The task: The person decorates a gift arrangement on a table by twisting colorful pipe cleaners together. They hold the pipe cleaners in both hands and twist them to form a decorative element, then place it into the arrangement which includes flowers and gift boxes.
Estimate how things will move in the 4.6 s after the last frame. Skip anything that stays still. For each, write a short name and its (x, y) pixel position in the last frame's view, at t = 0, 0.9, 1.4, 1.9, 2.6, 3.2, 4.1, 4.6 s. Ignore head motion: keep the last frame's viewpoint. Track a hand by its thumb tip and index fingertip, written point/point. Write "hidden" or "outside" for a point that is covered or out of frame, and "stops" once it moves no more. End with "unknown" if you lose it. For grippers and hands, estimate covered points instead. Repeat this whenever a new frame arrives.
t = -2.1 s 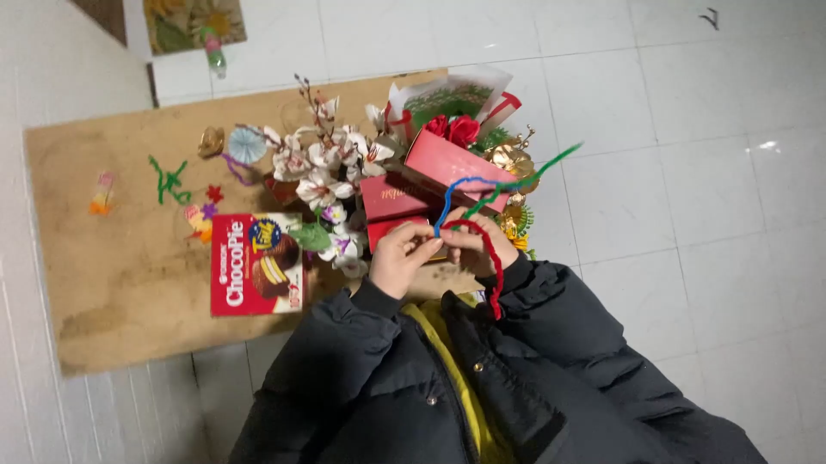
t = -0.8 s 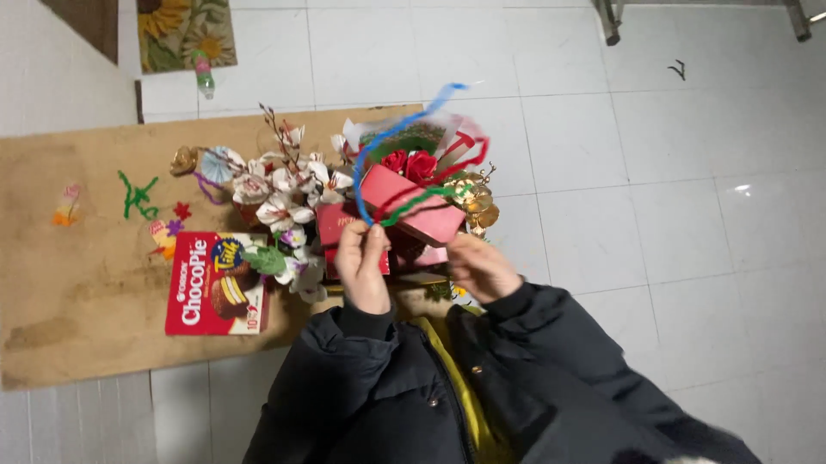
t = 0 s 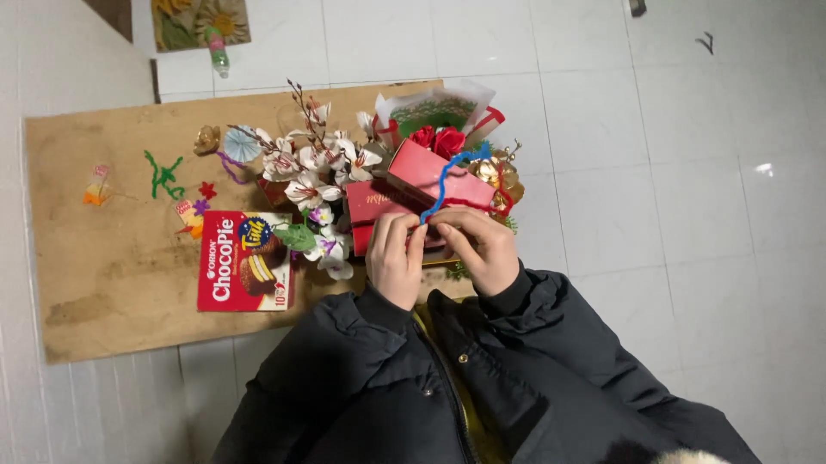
red, green and blue pipe cleaner bunch: (436, 206) (440, 247) (454, 239) (490, 260) (447, 233) (443, 240) (501, 230) (471, 213)
left hand: (421, 224)/(419, 225) (410, 254)/(409, 249) (447, 253)/(444, 254) (463, 264)/(463, 265) (426, 243)/(425, 247) (423, 263)/(420, 262) (479, 254)/(472, 248) (437, 243)/(431, 238)
right hand: (442, 222)/(430, 220) (418, 250)/(418, 246) (447, 248)/(443, 237) (469, 257)/(462, 254) (471, 255)/(472, 240) (421, 264)/(421, 259) (493, 202)/(477, 228) (546, 183)/(547, 184)

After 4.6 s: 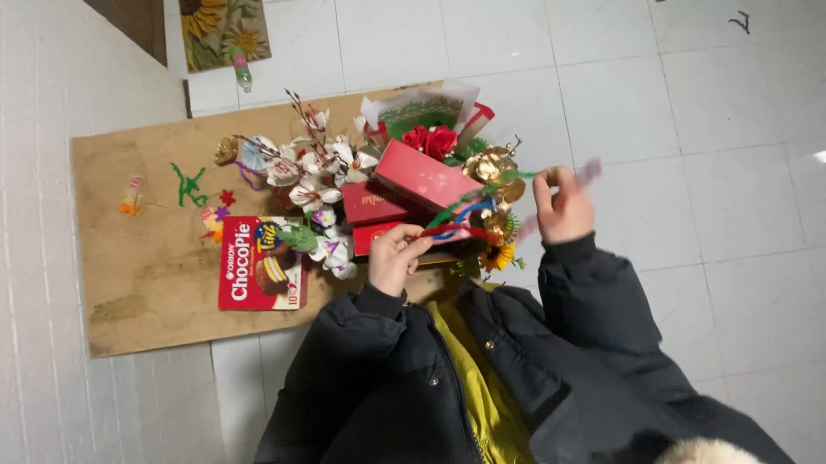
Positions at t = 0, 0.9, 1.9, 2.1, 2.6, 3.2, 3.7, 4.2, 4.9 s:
red, green and blue pipe cleaner bunch: (462, 213) (407, 252) (439, 227) (424, 229) (456, 233) (417, 246) (423, 254) (469, 248) (470, 246)
left hand: (429, 243)/(424, 238) (367, 264)/(369, 257) (411, 246)/(412, 249) (413, 240)/(416, 243) (444, 255)/(445, 248) (406, 261)/(405, 255) (408, 270)/(410, 265) (430, 247)/(429, 244) (436, 253)/(435, 248)
right hand: (536, 180)/(539, 181) (375, 259)/(380, 250) (430, 244)/(430, 230) (442, 260)/(444, 251) (457, 240)/(457, 235) (421, 249)/(425, 252) (412, 265)/(415, 257) (437, 247)/(441, 231) (443, 250)/(443, 245)

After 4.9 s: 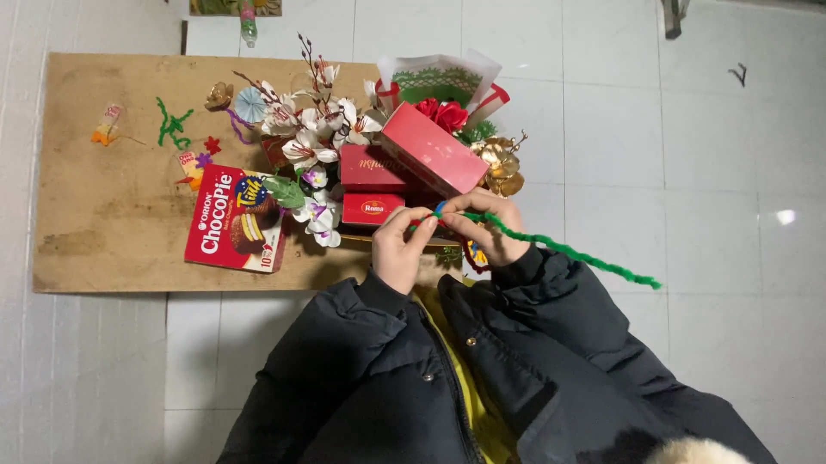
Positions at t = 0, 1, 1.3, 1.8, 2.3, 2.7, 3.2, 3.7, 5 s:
red, green and blue pipe cleaner bunch: (470, 217) (397, 225) (420, 219) (477, 204) (482, 206) (444, 190) (379, 211) (402, 228) (460, 230)
left hand: (432, 219)/(432, 215) (355, 214)/(362, 218) (375, 228)/(378, 214) (442, 220)/(443, 216) (446, 228)/(444, 225) (394, 200)/(394, 194) (356, 219)/(355, 205) (381, 244)/(383, 244) (429, 239)/(427, 240)
right hand: (442, 216)/(442, 211) (371, 218)/(376, 217) (399, 211)/(403, 213) (456, 205)/(456, 205) (459, 209)/(464, 207) (425, 190)/(423, 190) (356, 208)/(361, 199) (374, 231)/(371, 226) (433, 247)/(437, 235)

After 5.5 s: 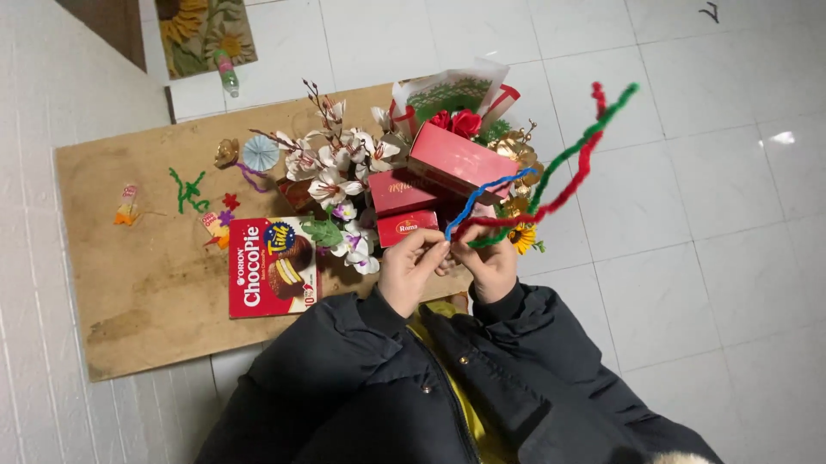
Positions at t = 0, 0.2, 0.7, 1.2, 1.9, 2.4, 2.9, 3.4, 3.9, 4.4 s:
red, green and blue pipe cleaner bunch: (478, 220) (473, 222) (483, 201) (504, 182) (475, 190) (454, 199) (452, 216) (501, 193) (515, 209) (462, 211)
left hand: (445, 246)/(451, 244) (444, 253)/(449, 255) (457, 243)/(453, 236) (490, 228)/(487, 223) (458, 235)/(462, 234) (423, 246)/(424, 240) (424, 258)/(428, 256) (470, 241)/(472, 240) (479, 254)/(477, 256) (425, 243)/(423, 244)
right hand: (447, 245)/(457, 245) (452, 248)/(462, 256) (460, 231)/(469, 225) (494, 214)/(496, 204) (464, 230)/(465, 218) (439, 236)/(444, 231) (433, 247)/(440, 239) (488, 220)/(482, 209) (554, 161)/(546, 127) (559, 137)/(555, 114)

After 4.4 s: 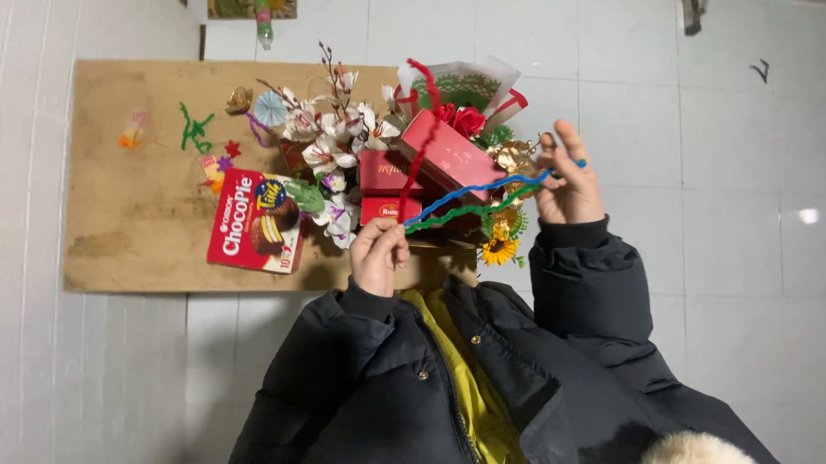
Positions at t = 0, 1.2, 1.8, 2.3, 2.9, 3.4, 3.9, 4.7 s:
red, green and blue pipe cleaner bunch: (445, 204) (417, 229) (457, 223) (474, 224) (473, 194) (463, 192) (406, 188) (476, 186)
left hand: (401, 227)/(400, 228) (386, 241)/(386, 238) (444, 246)/(440, 239) (467, 244)/(460, 243) (458, 235)/(449, 235) (437, 233)/(429, 232) (382, 224)/(371, 231) (470, 215)/(466, 209)
right hand: (557, 149)/(560, 126) (396, 249)/(396, 248) (455, 232)/(454, 226) (476, 233)/(476, 229) (457, 216)/(457, 216) (469, 185)/(475, 193) (502, 157)/(502, 155) (473, 209)/(481, 199)

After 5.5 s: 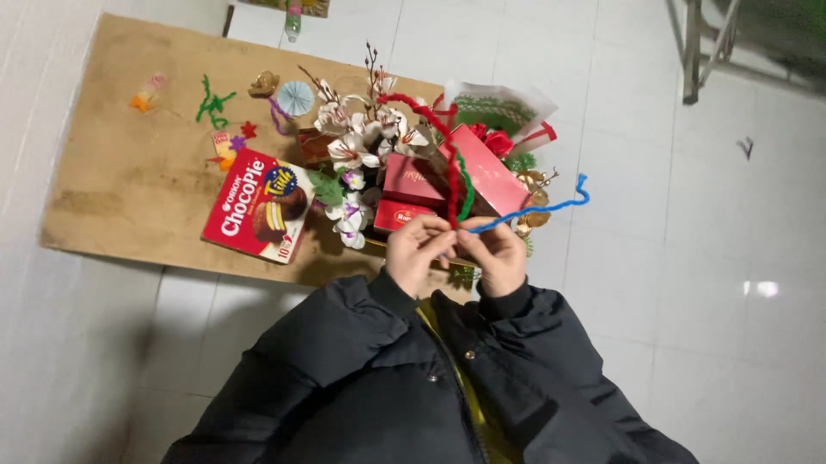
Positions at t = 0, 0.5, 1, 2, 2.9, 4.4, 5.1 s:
red, green and blue pipe cleaner bunch: (465, 213) (418, 218) (440, 223) (472, 217) (443, 207) (486, 208) (475, 198)
left hand: (453, 235)/(449, 228) (387, 231)/(389, 229) (402, 233)/(404, 231) (465, 227)/(463, 233) (425, 232)/(424, 229) (453, 231)/(452, 228) (453, 216)/(452, 218)
right hand: (459, 235)/(468, 225) (390, 236)/(402, 233) (421, 230)/(428, 229) (469, 226)/(477, 223) (438, 218)/(439, 217) (464, 223)/(465, 226) (500, 226)/(523, 196)

